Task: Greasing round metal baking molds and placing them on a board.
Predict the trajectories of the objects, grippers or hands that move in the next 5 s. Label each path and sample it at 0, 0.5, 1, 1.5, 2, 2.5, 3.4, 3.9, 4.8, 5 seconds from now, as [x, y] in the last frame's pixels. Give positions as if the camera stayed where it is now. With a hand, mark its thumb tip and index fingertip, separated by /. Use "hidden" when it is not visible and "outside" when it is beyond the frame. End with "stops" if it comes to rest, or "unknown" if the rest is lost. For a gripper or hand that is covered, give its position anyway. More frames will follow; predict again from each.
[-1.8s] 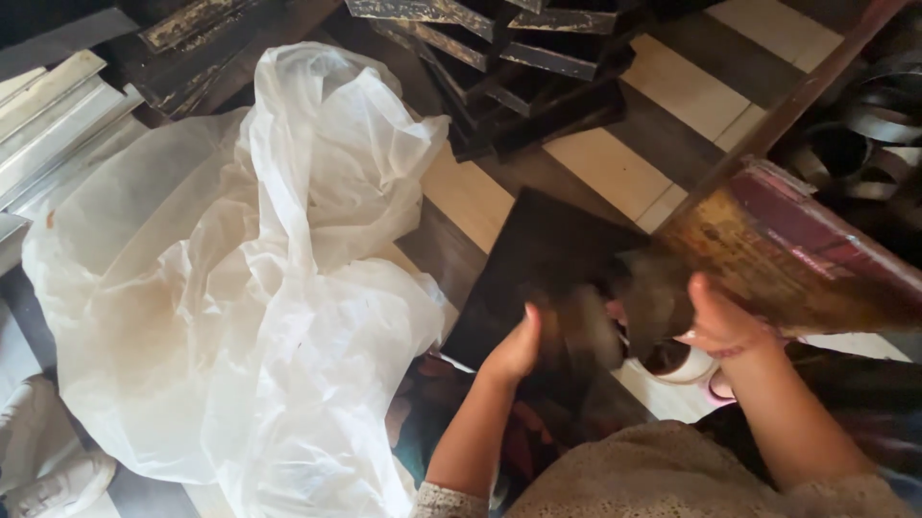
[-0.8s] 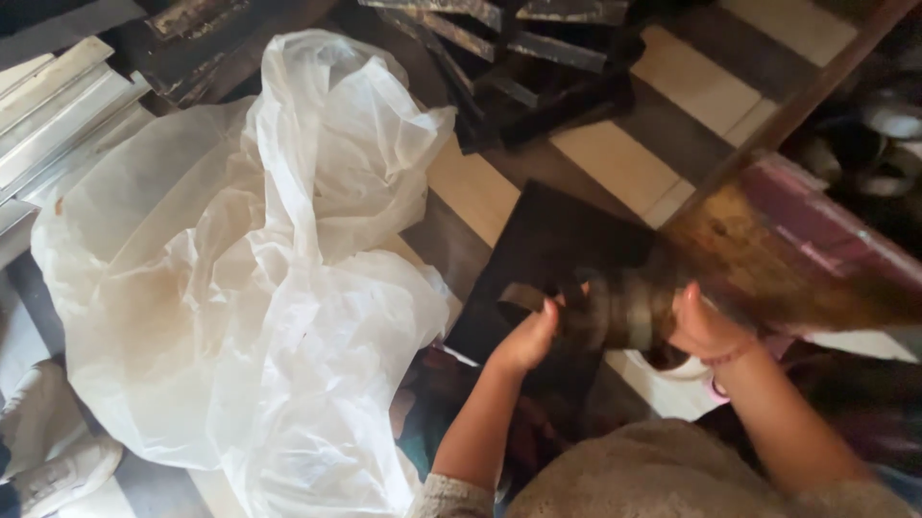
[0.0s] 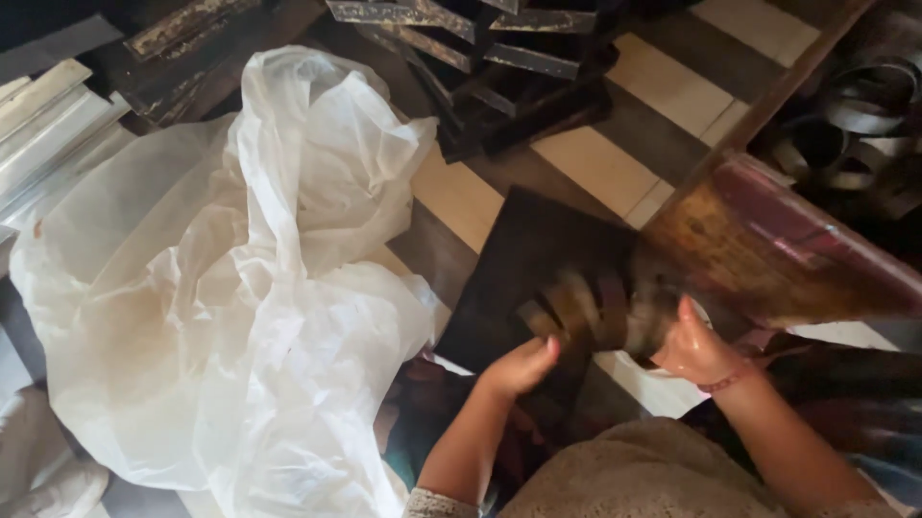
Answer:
bunch of round metal ring molds: [599, 312] [599, 333] [609, 316] [596, 306] [579, 303] [549, 304] [533, 289] [525, 293] stops
left hand: [545, 328]/[576, 325] [552, 322]/[584, 338] [555, 325]/[589, 324] [556, 318]/[572, 307] [597, 338]/[592, 306] [575, 317]/[570, 292] [560, 303]/[551, 294] [552, 301]/[538, 282] stops
right hand: [690, 297]/[628, 317] [675, 295]/[620, 313] [669, 303]/[620, 312] [664, 310]/[638, 317] [615, 300]/[598, 311] [574, 300]/[583, 314] [561, 335]/[568, 336] [554, 347]/[571, 349] [555, 351]/[569, 351] [563, 352]/[565, 345]

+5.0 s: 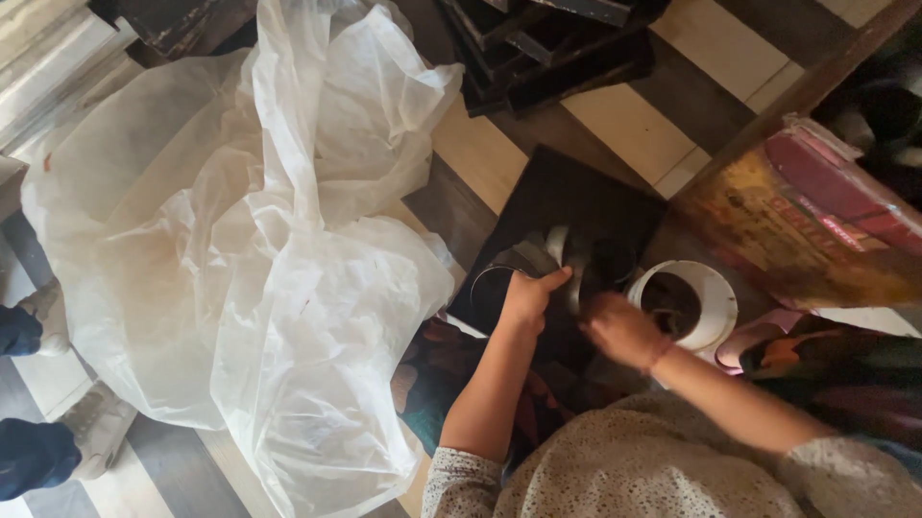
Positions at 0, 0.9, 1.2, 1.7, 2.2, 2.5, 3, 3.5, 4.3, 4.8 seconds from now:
bunch of round metal ring molds: [547, 268] [562, 272] [575, 271] [571, 280] [570, 273] [571, 284] [573, 293] [583, 289] [600, 281] [592, 279]
left hand: [569, 269]/[557, 250] [583, 287]/[575, 271] [594, 287]/[584, 267] [570, 268]/[569, 256] [574, 268]/[573, 258] [568, 271]/[565, 261] [580, 280]/[576, 267] [570, 275]/[574, 268] [590, 290]/[588, 270] [586, 288]/[586, 269]
right hand: [580, 325]/[582, 318] [594, 308]/[596, 299] [600, 310]/[606, 298] [587, 321]/[585, 302] [572, 324]/[567, 313] [578, 328]/[572, 313] [589, 338]/[585, 328] [596, 328]/[589, 320] [600, 312]/[600, 292] [594, 329]/[598, 305]

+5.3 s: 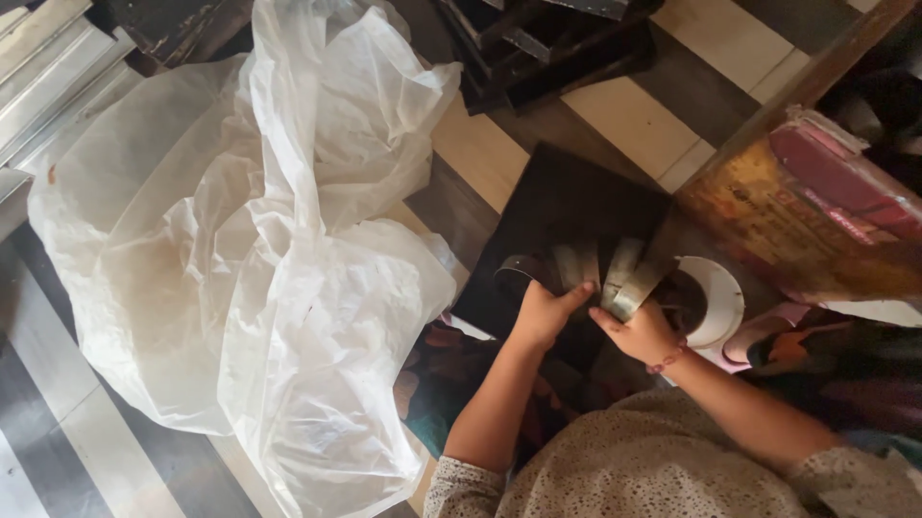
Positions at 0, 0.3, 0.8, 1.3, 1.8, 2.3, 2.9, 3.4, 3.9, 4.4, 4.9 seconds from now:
bunch of round metal ring molds: [588, 273] [600, 288] [597, 286] [598, 287] [593, 290] [605, 296] [590, 289] [584, 277] [579, 277] [569, 282] [564, 289]
left hand: [579, 278]/[576, 260] [575, 277]/[571, 262] [578, 282]/[576, 266] [582, 284]/[579, 265] [575, 279]/[575, 268] [585, 300]/[586, 286] [574, 281]/[579, 278] [569, 275]/[567, 263] [587, 286]/[579, 268] [573, 278]/[573, 271] [551, 269]/[552, 267]
right hand: [590, 320]/[596, 296] [607, 323]/[604, 302] [598, 329]/[599, 315] [595, 334]/[590, 315] [601, 331]/[587, 303] [609, 343]/[599, 321] [592, 333]/[595, 318] [590, 325]/[595, 313] [587, 318]/[588, 304] [579, 323]/[581, 308] [568, 325]/[569, 301]

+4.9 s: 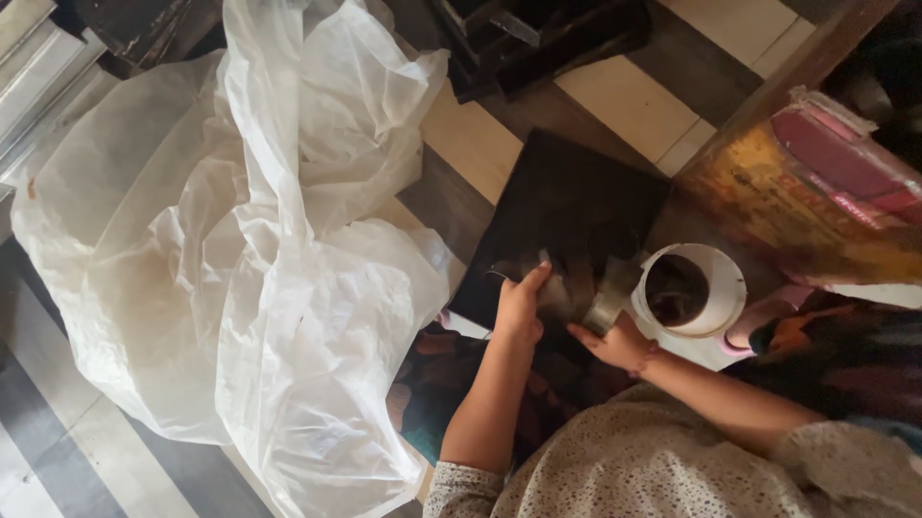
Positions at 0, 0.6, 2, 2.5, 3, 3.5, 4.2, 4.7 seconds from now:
bunch of round metal ring molds: [568, 286] [552, 269] [537, 253] [552, 263] [552, 285] [533, 277] [534, 271] [544, 269]
left hand: [554, 266]/[556, 263] [534, 270]/[539, 263] [561, 263]/[557, 268] [569, 268]/[568, 275] [560, 265]/[563, 260] [542, 271]/[540, 269] [498, 245]/[516, 256] [513, 251]/[524, 266]
right hand: [573, 323]/[574, 298] [578, 299]/[581, 284] [555, 298]/[556, 307] [577, 319]/[579, 325] [575, 332]/[578, 323] [568, 326]/[568, 314] [583, 325]/[590, 322] [555, 320]/[544, 293]

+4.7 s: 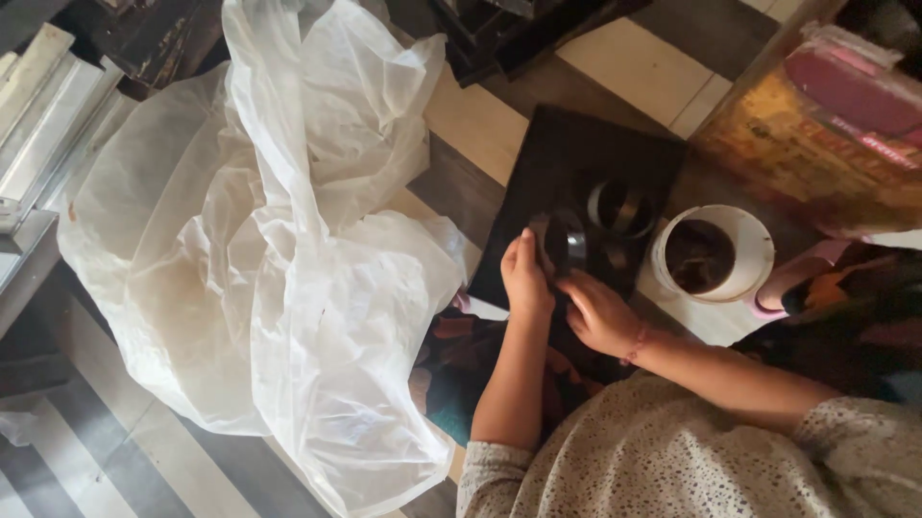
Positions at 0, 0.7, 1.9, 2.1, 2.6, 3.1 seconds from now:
bunch of round metal ring molds: [559, 248] [572, 253] [577, 249] [609, 223] stops
left hand: [524, 233]/[536, 248] [552, 235]/[563, 248] [569, 247]/[572, 258] [573, 250]/[572, 260] [548, 282]/[542, 267] [515, 322]/[515, 314]
right hand: [573, 301]/[559, 274] [577, 298]/[575, 288] [578, 296]/[576, 287] [609, 288]/[592, 257] [674, 270]/[672, 263] [648, 262]/[663, 234]

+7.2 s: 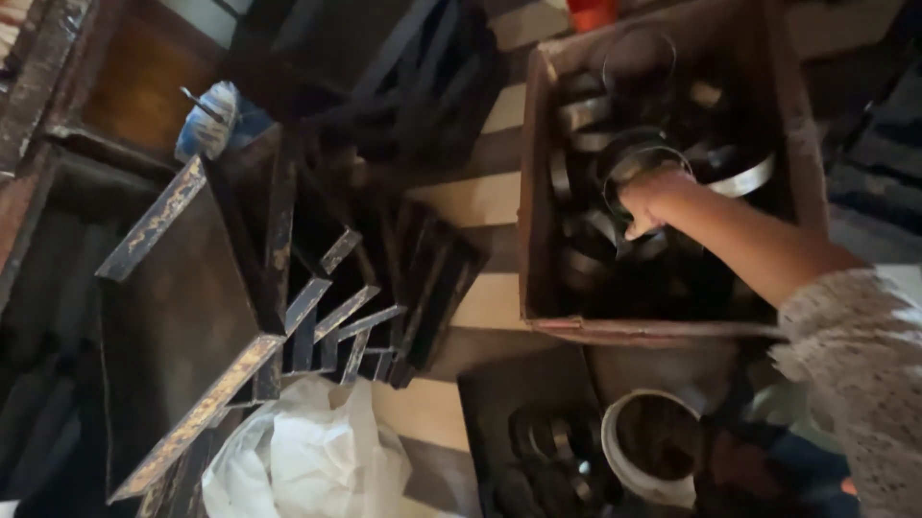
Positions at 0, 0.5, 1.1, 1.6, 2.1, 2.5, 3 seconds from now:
bunch of round metal ring molds: [643, 170] [646, 181] [659, 185] [597, 354] [592, 468] [588, 481] [606, 489]
right hand: [630, 223]/[650, 205] [654, 240]/[661, 232] [633, 264]/[674, 259] [596, 387]/[554, 368] [619, 462]/[616, 456] [606, 496]/[588, 494] [623, 509]/[615, 494]

